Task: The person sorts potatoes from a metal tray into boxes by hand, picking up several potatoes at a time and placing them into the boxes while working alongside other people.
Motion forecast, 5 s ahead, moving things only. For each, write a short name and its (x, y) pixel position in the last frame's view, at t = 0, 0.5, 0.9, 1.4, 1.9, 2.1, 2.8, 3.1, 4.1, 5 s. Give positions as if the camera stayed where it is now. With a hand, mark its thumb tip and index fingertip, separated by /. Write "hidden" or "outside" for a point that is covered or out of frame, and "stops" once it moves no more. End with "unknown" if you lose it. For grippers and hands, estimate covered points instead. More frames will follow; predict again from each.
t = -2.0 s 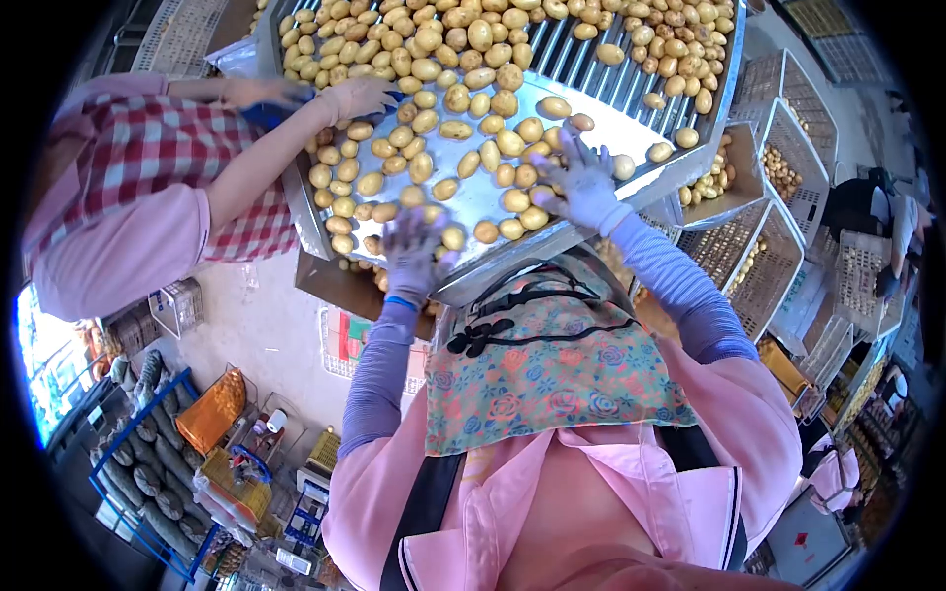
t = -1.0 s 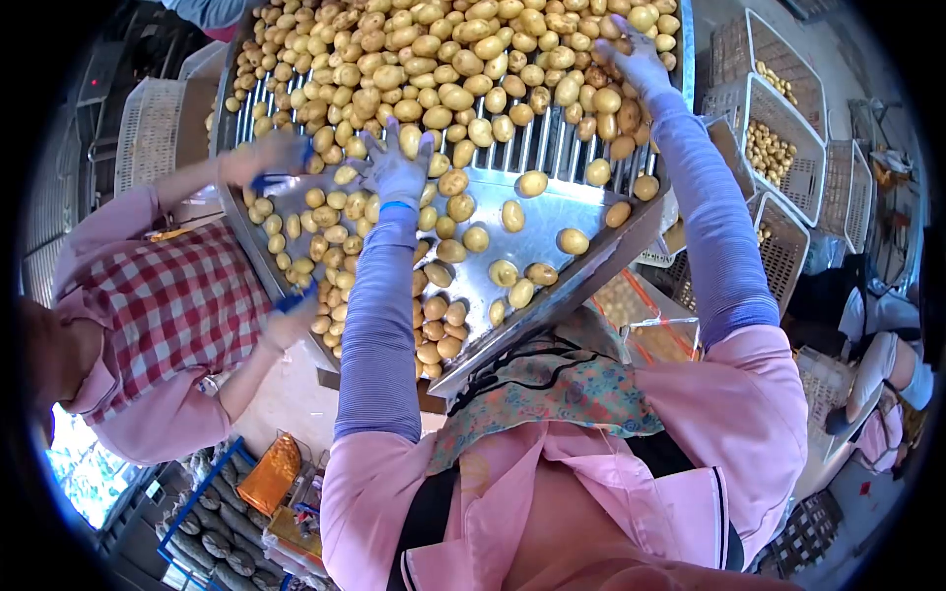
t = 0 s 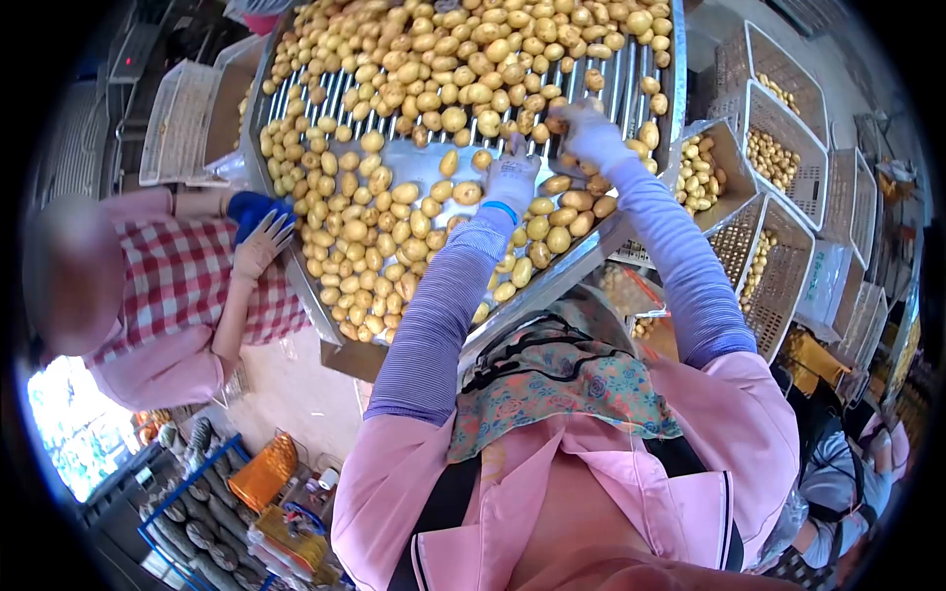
handful of brownish potatoes: (559, 124) (638, 146) (656, 247) (646, 254) (728, 271) (850, 212) hidden hidden hidden hidden
yellow potato: hidden hidden hidden (570, 204) (757, 253) (865, 214) hidden hidden hidden hidden
handful of brownish potatoes: hidden hidden hidden hidden hidden hidden (602, 206) (571, 166) (615, 184) (863, 230)
left hand: (524, 173)/(526, 159) (550, 130)/(554, 116) (546, 166)/(546, 136) (567, 221)/(581, 185) (751, 266)/(763, 228) (853, 250)/(858, 185) (529, 214)/(530, 190) (509, 199)/(515, 183) (531, 233)/(534, 212) (636, 309)/(652, 265)
right hand: (568, 135)/(556, 107) (646, 128)/(629, 114) (674, 219)/(647, 205) (670, 228)/(638, 214) (765, 251)/(745, 222) (846, 237)/(832, 207) (604, 217)/(600, 199) (560, 189)/(565, 166) (613, 194)/(613, 181) (819, 202)/(827, 191)

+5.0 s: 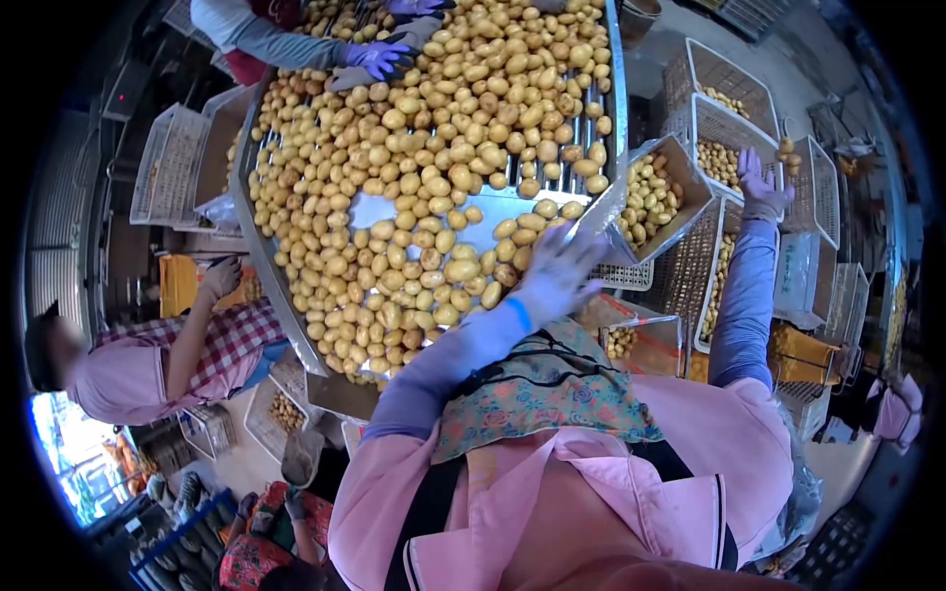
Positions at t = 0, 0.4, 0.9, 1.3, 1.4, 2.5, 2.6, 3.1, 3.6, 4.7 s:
small brownish potato: hidden (562, 157) (585, 161) hidden hidden hidden hidden hidden hidden hidden
small brownish potato: hidden hidden hidden (484, 216) (507, 193) hidden hidden hidden hidden hidden
yellow potato: hidden hidden hidden hidden hidden hidden hidden (419, 261) (658, 175) hidden
left hand: (590, 283)/(594, 238) (447, 284)/(434, 255) (419, 318)/(390, 298) (416, 348)/(395, 322) (406, 337)/(380, 316) (405, 366)/(387, 344) (395, 362)/(370, 346) (440, 344)/(430, 323) (432, 281)/(426, 269) (461, 335)/(451, 313)
right hand: (739, 149)/(746, 138) (562, 161)/(559, 146) (595, 174)/(588, 151) (476, 213)/(476, 204) (492, 196)/(493, 189) (457, 311)/(437, 285) (447, 327)/(430, 308) (426, 269)/(411, 253) (613, 206)/(613, 189) (504, 263)/(483, 233)

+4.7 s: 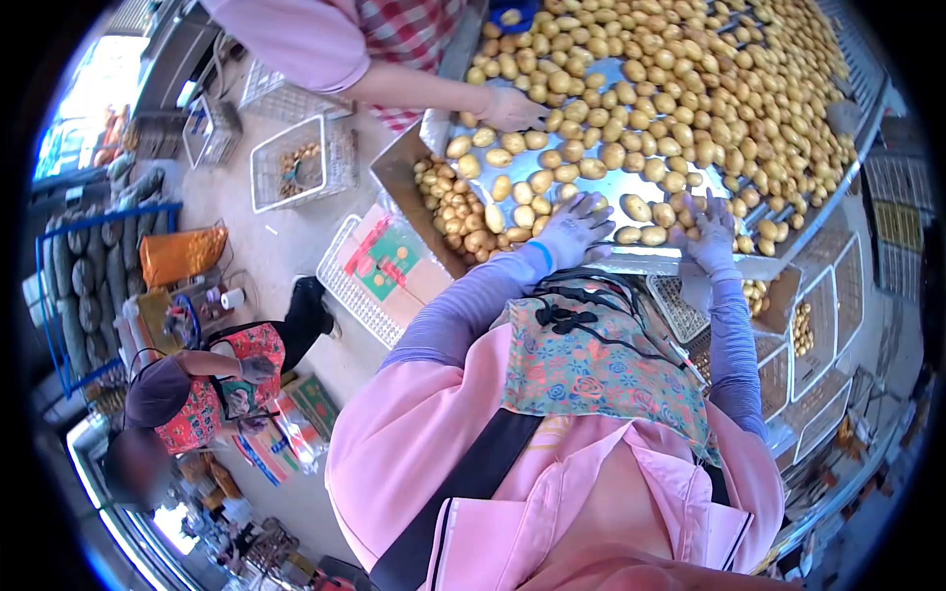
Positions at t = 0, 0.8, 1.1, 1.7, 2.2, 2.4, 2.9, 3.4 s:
handful of yellow potatoes: hidden (695, 163) (616, 128) (825, 294) hidden hidden hidden hidden
handful of brownish potatoes: hidden hidden hidden hidden hidden hidden (681, 135) (706, 200)
left hand: (605, 242)/(607, 217) (571, 196)/(569, 157) (626, 227)/(627, 185) (597, 162)/(579, 124) (551, 207)/(564, 172) (583, 207)/(580, 167) (630, 191)/(615, 144) (710, 157)/(716, 149)
right hand: (682, 226)/(692, 191) (690, 169)/(690, 159) (623, 131)/(623, 122) (823, 276)/(832, 284) (610, 218)/(619, 172) (625, 223)/(629, 188) (675, 134)/(683, 130) (706, 203)/(725, 193)

